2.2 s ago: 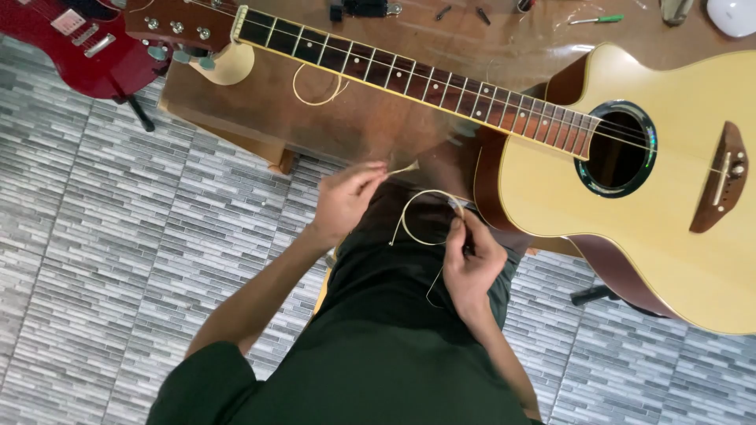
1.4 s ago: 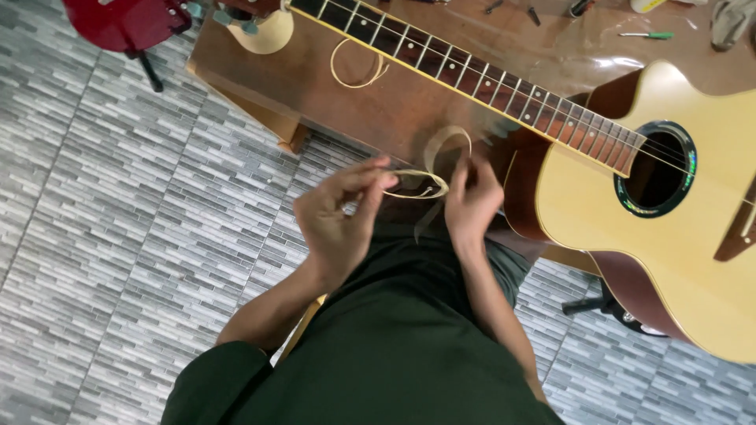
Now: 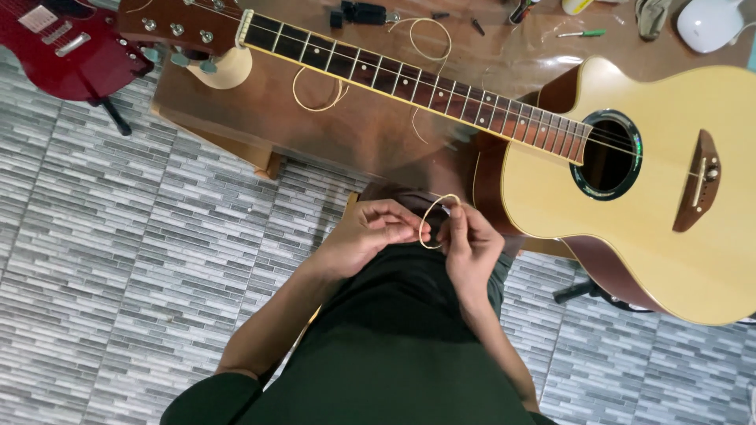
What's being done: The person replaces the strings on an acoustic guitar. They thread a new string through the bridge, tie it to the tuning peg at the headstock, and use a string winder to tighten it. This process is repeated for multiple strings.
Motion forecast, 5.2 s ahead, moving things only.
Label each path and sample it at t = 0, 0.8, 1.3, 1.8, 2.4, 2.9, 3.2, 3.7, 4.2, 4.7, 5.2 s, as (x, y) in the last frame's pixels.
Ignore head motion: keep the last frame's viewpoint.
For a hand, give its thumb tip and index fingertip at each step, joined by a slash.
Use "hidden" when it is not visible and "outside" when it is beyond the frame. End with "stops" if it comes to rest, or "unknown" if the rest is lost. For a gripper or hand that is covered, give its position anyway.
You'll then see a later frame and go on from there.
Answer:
bronze guitar string: (439, 221) (459, 204) (459, 210) (452, 199) (446, 205) (440, 207) (431, 210) (415, 215) (389, 243) (391, 225) (393, 230)
left hand: (417, 230)/(422, 221) (440, 220)/(443, 209) (436, 226)/(439, 213) (429, 216)/(435, 211) (431, 201)/(434, 190) (417, 198)/(424, 192) (426, 209)/(429, 200) (417, 204)/(417, 211) (350, 184)/(381, 195) (384, 211)/(396, 220) (378, 204)/(392, 220)
right hand: (456, 205)/(441, 204) (490, 210)/(495, 192) (488, 215)/(493, 199) (471, 200)/(468, 183) (467, 220)/(477, 200) (462, 212)/(469, 195) (455, 207)/(458, 190) (445, 213)/(443, 198) (414, 232)/(403, 218) (406, 212)/(401, 201) (431, 124)/(483, 80)

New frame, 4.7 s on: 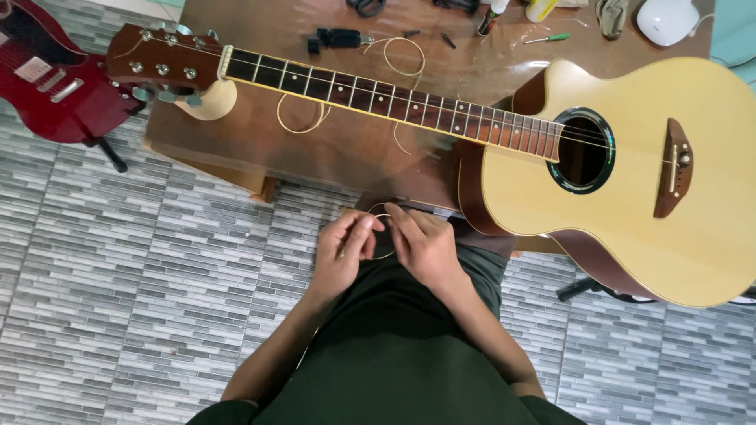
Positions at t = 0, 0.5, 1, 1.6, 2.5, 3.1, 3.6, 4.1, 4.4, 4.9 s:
bronze guitar string: (378, 234) (382, 239) (396, 230) (400, 241) (401, 248) (438, 274) (456, 292) (457, 283) (457, 292) (452, 284)
left hand: (370, 221)/(383, 229) (365, 214)/(380, 229) (371, 196)/(390, 209) (400, 227)/(403, 229) (386, 219)/(412, 234) (409, 294)/(428, 264) (377, 236)/(392, 237) (444, 276)/(457, 279) (423, 311)/(443, 309) (407, 281)/(428, 296)
right hand: (391, 220)/(386, 210) (409, 135)/(452, 90) (428, 216)/(412, 184) (416, 234)/(415, 224) (445, 230)/(416, 239) (492, 266)/(479, 259) (520, 328)/(498, 318) (465, 265)/(456, 258) (476, 267)/(455, 262) (495, 266)/(472, 257)

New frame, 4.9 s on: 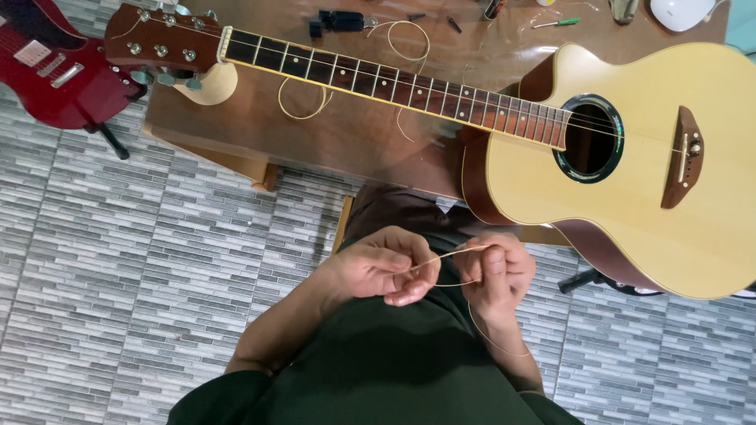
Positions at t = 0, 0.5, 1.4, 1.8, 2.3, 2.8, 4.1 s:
bronze guitar string: (455, 267) (430, 244) (429, 229) (419, 233) (426, 239) (422, 228) (392, 250)
left hand: (409, 263)/(430, 278) (421, 218)/(434, 201) (431, 249)/(440, 239) (422, 212)/(421, 211) (394, 213)/(408, 225) (417, 225)/(416, 182) (374, 203)/(392, 197)
right hand: (499, 250)/(476, 241) (452, 248)/(436, 242) (448, 244)/(440, 227) (430, 244)/(423, 232) (451, 235)/(434, 226) (441, 239)/(439, 219) (446, 239)/(432, 243)

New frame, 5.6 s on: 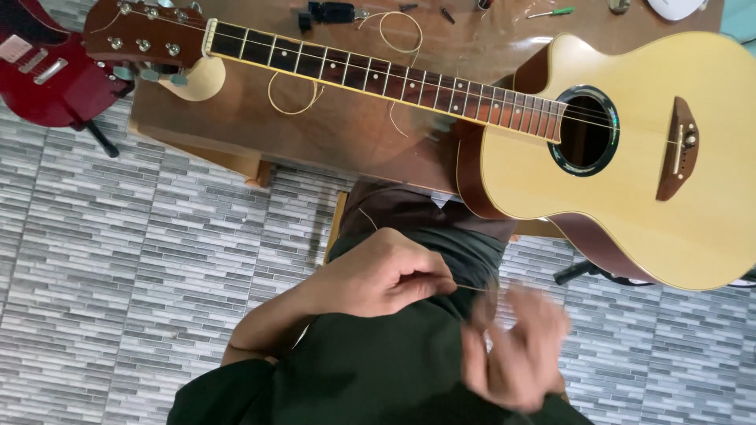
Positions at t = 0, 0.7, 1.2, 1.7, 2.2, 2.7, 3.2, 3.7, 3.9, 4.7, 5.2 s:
bronze guitar string: (463, 286) (423, 253) (418, 248) (426, 252) (430, 246) (430, 254) (427, 265) (424, 265) (431, 260) (434, 236) (435, 236)
left hand: (449, 291)/(452, 292) (418, 253)/(419, 261) (411, 251)/(420, 251) (416, 256)/(422, 254) (419, 246)/(425, 245) (423, 249)/(424, 253) (420, 254)/(419, 258) (421, 254)/(418, 257) (419, 254)/(421, 256) (424, 230)/(425, 226) (428, 232)/(427, 229)
right hand: (470, 330)/(479, 307) (431, 257)/(424, 257) (422, 247)/(417, 244) (429, 254)/(428, 244) (435, 247)/(435, 241) (432, 261)/(433, 254) (431, 273)/(430, 266) (430, 276)/(428, 271) (435, 267)/(435, 250) (441, 237)/(438, 235) (439, 239)/(440, 239)

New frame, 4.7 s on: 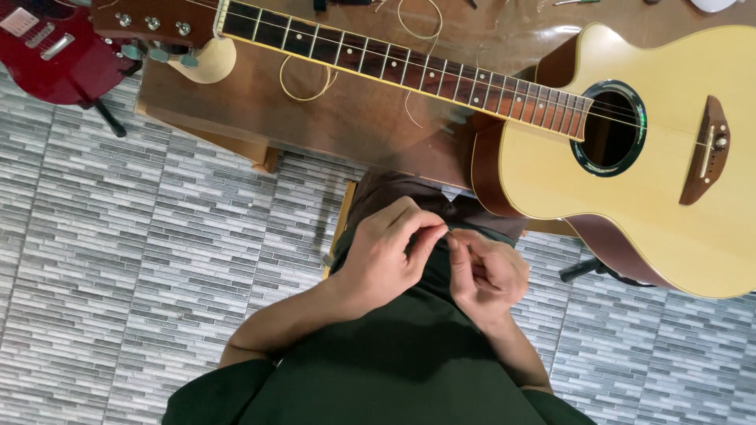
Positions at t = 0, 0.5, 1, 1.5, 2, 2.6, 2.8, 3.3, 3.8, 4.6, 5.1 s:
bronze guitar string: (450, 234) (450, 234) (455, 232) (444, 236) (440, 235) (444, 234) (445, 243) (444, 232) (447, 248) (442, 227) (429, 231)
left hand: (441, 228)/(441, 224) (444, 230)/(443, 228) (447, 234)/(454, 225) (434, 232)/(433, 231) (434, 230)/(429, 233) (430, 231)/(434, 226) (438, 239)/(444, 234) (426, 230)/(432, 232) (442, 252)/(445, 250) (425, 213)/(425, 214) (428, 213)/(422, 222)
right hand: (456, 235)/(453, 233) (454, 237)/(455, 237) (459, 230)/(464, 227) (449, 245)/(455, 235) (446, 249)/(447, 239) (456, 242)/(458, 233) (450, 246)/(460, 237) (452, 233)/(455, 230) (448, 247)/(451, 248) (446, 236)/(445, 224) (441, 241)/(431, 230)

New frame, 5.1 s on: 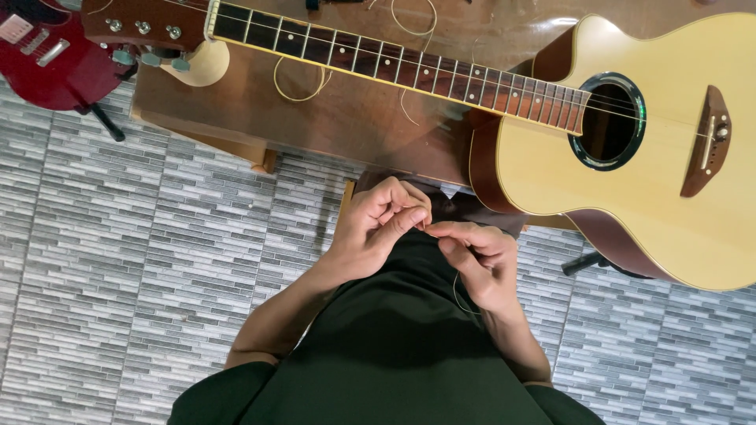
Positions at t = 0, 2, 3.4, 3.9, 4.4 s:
bronze guitar string: (425, 229) (464, 158) (471, 119) (447, 145) (417, 179)
right hand: (438, 239)/(427, 228) outside (729, 155)/(730, 169) outside outside/(497, 4)

